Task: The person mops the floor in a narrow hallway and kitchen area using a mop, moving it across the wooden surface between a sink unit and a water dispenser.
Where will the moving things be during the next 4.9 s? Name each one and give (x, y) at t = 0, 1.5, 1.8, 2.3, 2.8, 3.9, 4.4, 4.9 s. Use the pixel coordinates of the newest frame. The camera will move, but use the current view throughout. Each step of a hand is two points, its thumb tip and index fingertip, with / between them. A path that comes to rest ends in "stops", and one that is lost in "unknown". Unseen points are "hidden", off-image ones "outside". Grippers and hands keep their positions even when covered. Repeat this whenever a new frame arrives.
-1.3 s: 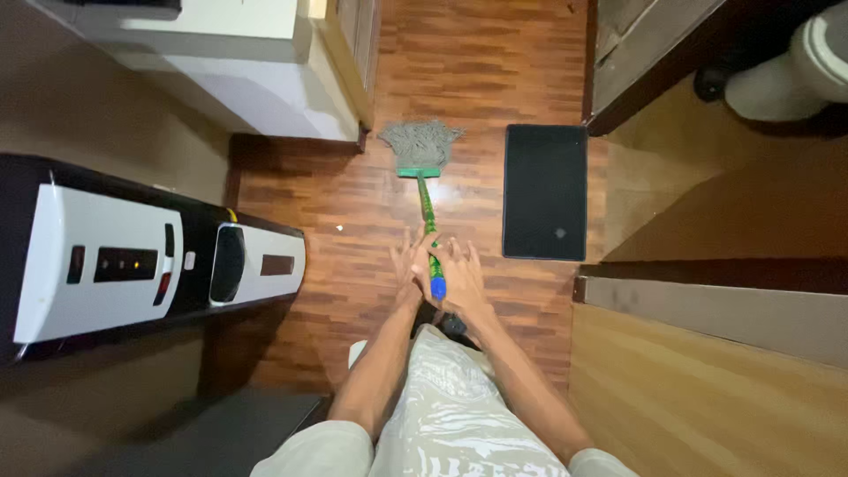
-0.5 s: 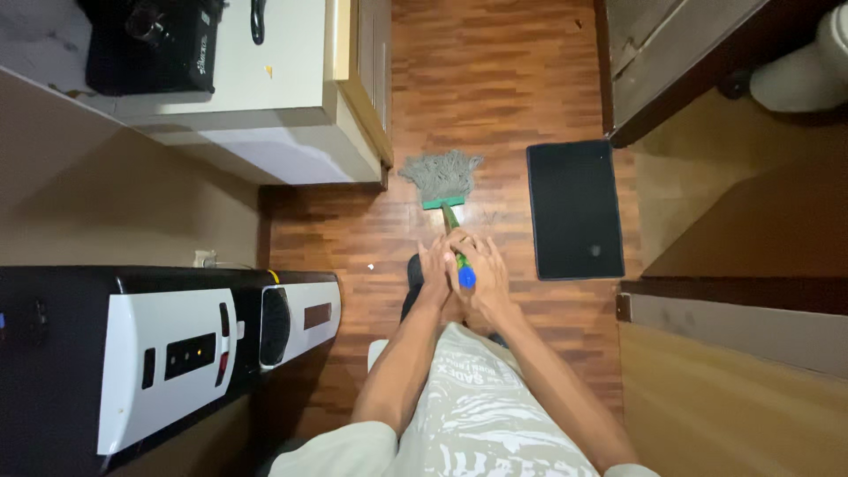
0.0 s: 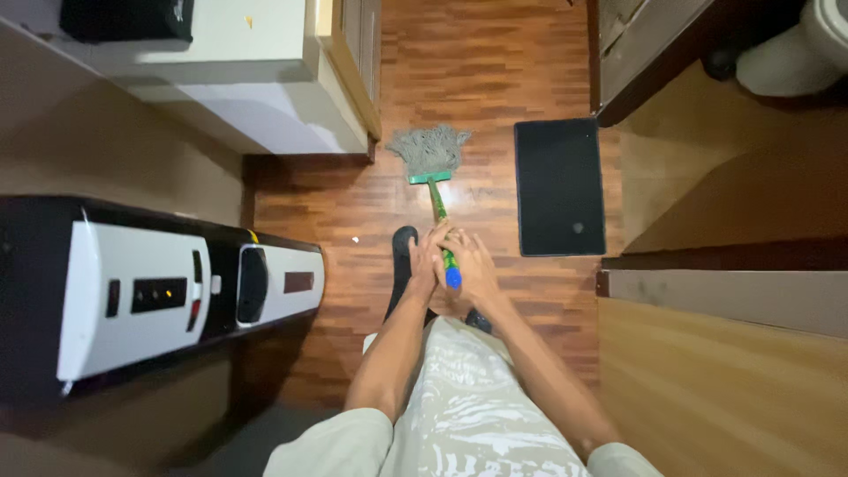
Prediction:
grey string mop with green handle: (437, 204) (500, 323) (499, 265) (497, 183) (487, 236) (468, 272) (444, 226) (415, 143)
left hand: (448, 245)/(450, 228) (499, 384)/(502, 359) (490, 319)/(498, 298) (484, 232)/(493, 216) (494, 279)/(489, 268) (474, 321)/(478, 301) (448, 270)/(450, 254) (410, 191)/(418, 181)
right hand: (438, 261)/(442, 244) (502, 437)/(504, 409) (495, 357)/(501, 335) (488, 257)/(497, 235) (481, 307)/(492, 285) (464, 356)/(477, 328) (426, 297)/(443, 269) (379, 201)/(403, 180)

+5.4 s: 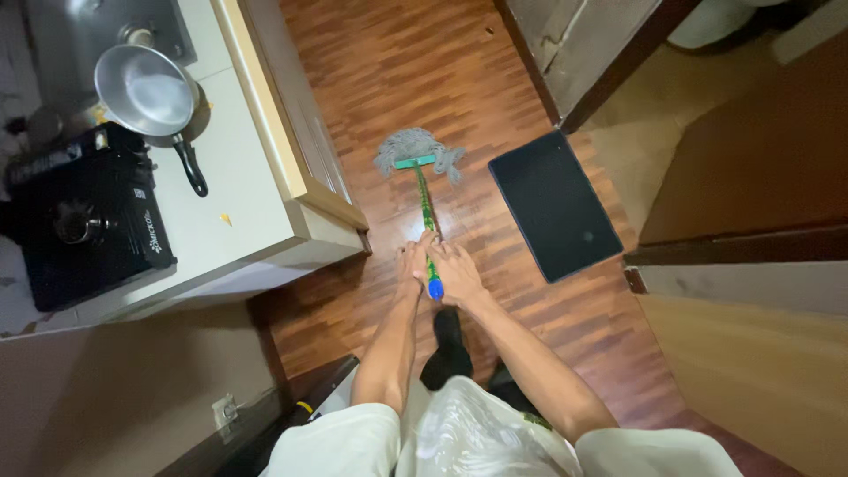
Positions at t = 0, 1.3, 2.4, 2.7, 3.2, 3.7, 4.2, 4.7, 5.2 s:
grey string mop with green handle: (425, 204) (471, 254) (448, 157) (448, 191) (454, 235) (452, 148) (444, 68) (445, 79) (460, 20)
left hand: (430, 248)/(435, 235) (465, 311)/(473, 287) (441, 218)/(450, 204) (445, 242)/(452, 229) (453, 287)/(459, 273) (453, 207)/(457, 190) (446, 127)/(450, 111) (451, 138)/(452, 125) (471, 70)/(468, 57)
right hand: (416, 273)/(428, 245) (467, 335)/(476, 307) (433, 226)/(448, 204) (436, 260)/(451, 236) (440, 309)/(456, 284) (442, 214)/(455, 190) (430, 120)/(446, 101) (429, 129)/(445, 116) (456, 57)/(466, 43)

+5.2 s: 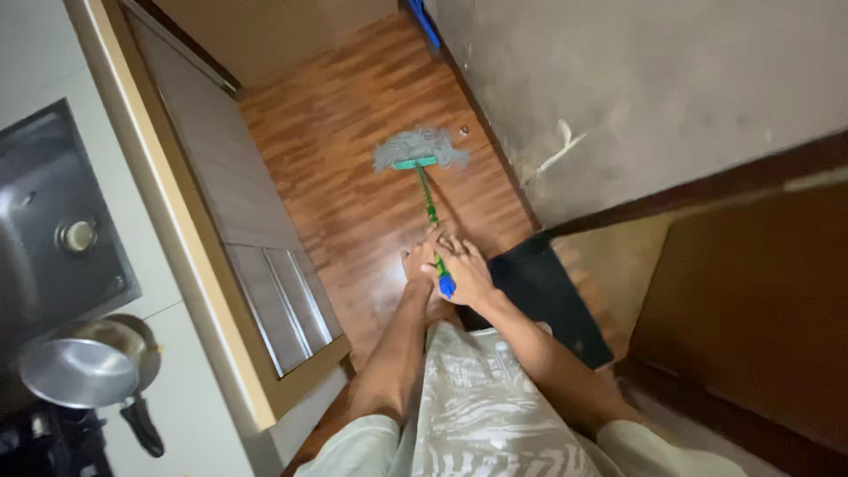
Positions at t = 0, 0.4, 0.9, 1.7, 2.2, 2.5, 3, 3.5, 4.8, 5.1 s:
grey string mop with green handle: (429, 204) (416, 132) (403, 35) (406, 38) (433, 119) (440, 146) (422, 255) (414, 355) outside outside
left hand: (445, 246)/(441, 225) (432, 178)/(428, 166) (420, 86)/(414, 72) (426, 102)/(421, 92) (450, 175)/(445, 177) (448, 193)/(447, 194) (445, 288)/(442, 277) (440, 378)/(438, 363) outside outside
right hand: (427, 270)/(437, 243) (412, 189)/(420, 159) (403, 96)/(411, 72) (410, 85)/(419, 65) (437, 173)/(449, 146) (443, 192)/(453, 172) (431, 330)/(438, 300) (425, 441)/(435, 405) outside outside

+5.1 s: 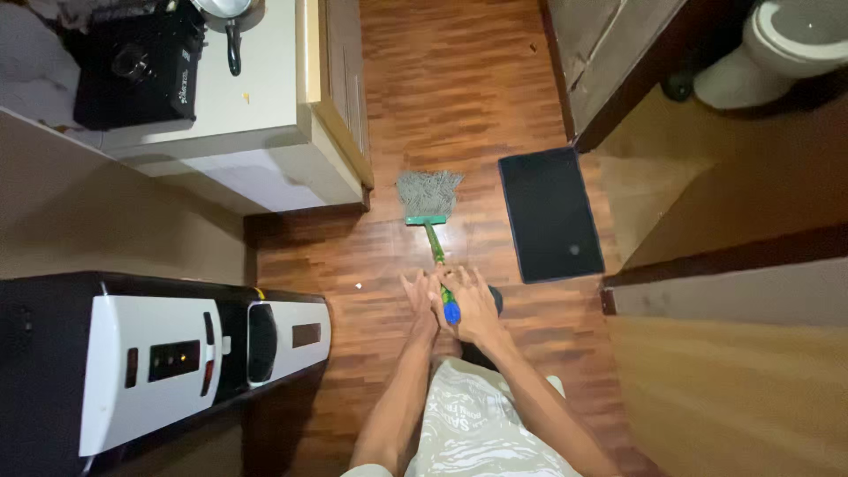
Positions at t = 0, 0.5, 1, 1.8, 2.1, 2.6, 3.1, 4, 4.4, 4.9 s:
grey string mop with green handle: (433, 241) (431, 247) (419, 226) (421, 220) (421, 182) (416, 139) (392, 68) (390, 8) (414, 69) (411, 104)
left hand: (449, 278)/(450, 268) (452, 295)/(450, 277) (440, 260)/(439, 241) (424, 275)/(430, 258) (426, 228)/(431, 211) (425, 198)/(427, 175) (407, 136)/(406, 115) (411, 83)/(411, 66) (428, 130)/(430, 118) (427, 161)/(426, 144)
right hand: (433, 298)/(440, 276) (434, 308)/(443, 285) (426, 259)/(431, 243) (414, 284)/(428, 259) (409, 235)/(421, 216) (407, 187)/(416, 167) (380, 116)/(380, 99) (366, 51)/(369, 29) (396, 109)/(403, 92) (402, 150)/(402, 135)

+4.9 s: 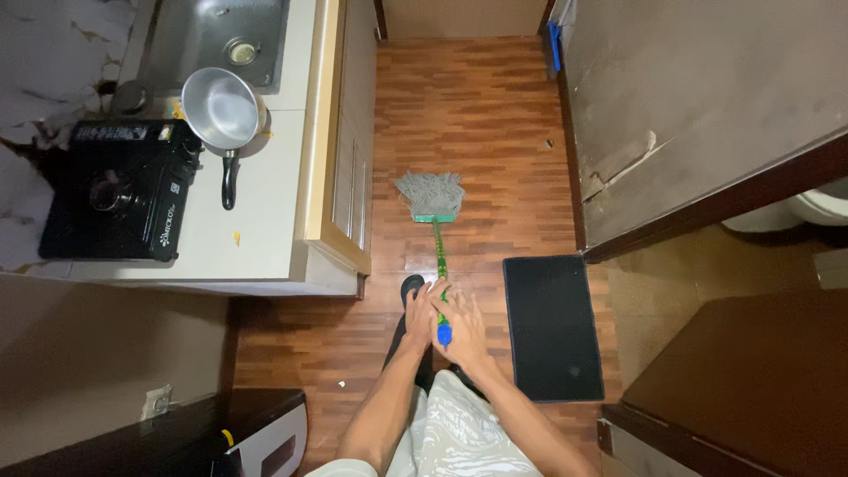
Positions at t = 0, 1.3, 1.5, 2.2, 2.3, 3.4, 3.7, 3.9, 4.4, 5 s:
grey string mop with green handle: (440, 252) (415, 115) (420, 86) outside outside outside outside outside outside (444, 25)
left hand: (451, 305)/(449, 284) (417, 163)/(423, 147) (429, 134)/(432, 118) (452, 19)/(451, 11) (452, 12)/(451, 7) outside outside outside outside (453, 29)/(446, 41)
right hand: (433, 318)/(432, 297) (400, 162)/(407, 148) (409, 130)/(415, 112) outside outside outside outside outside outside outside

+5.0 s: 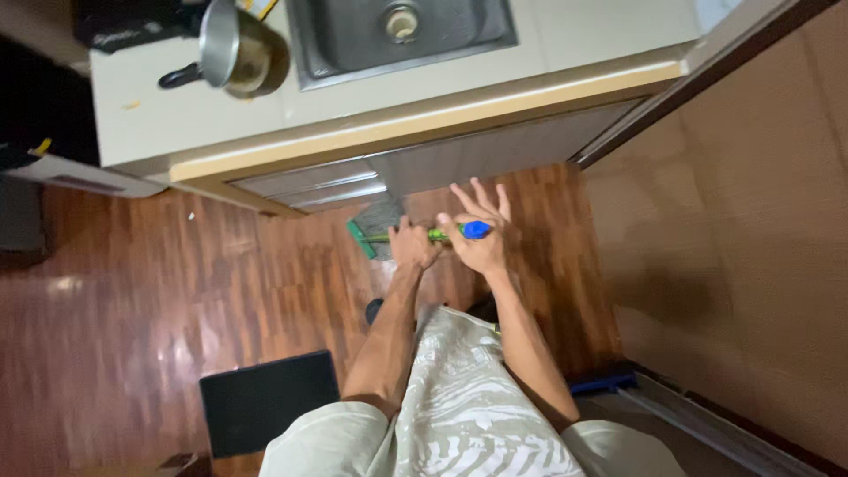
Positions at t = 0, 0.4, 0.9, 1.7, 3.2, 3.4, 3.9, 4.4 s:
grey string mop with green handle: (392, 237) (269, 277) (287, 272) (452, 231) (195, 278) (237, 266) (316, 240) (265, 248)
left hand: (439, 242)/(431, 235) (320, 262)/(305, 255) (348, 257)/(331, 249) (455, 217)/(454, 197) (265, 257)/(249, 250) (304, 241)/(286, 233) (371, 223)/(370, 219) (336, 239)/(331, 223)
right hand: (441, 220)/(448, 227) (309, 270)/(314, 269) (314, 264)/(333, 272) (429, 248)/(442, 255) (224, 279)/(226, 279) (248, 245)/(260, 258) (314, 231)/(333, 235) (221, 247)/(237, 253)

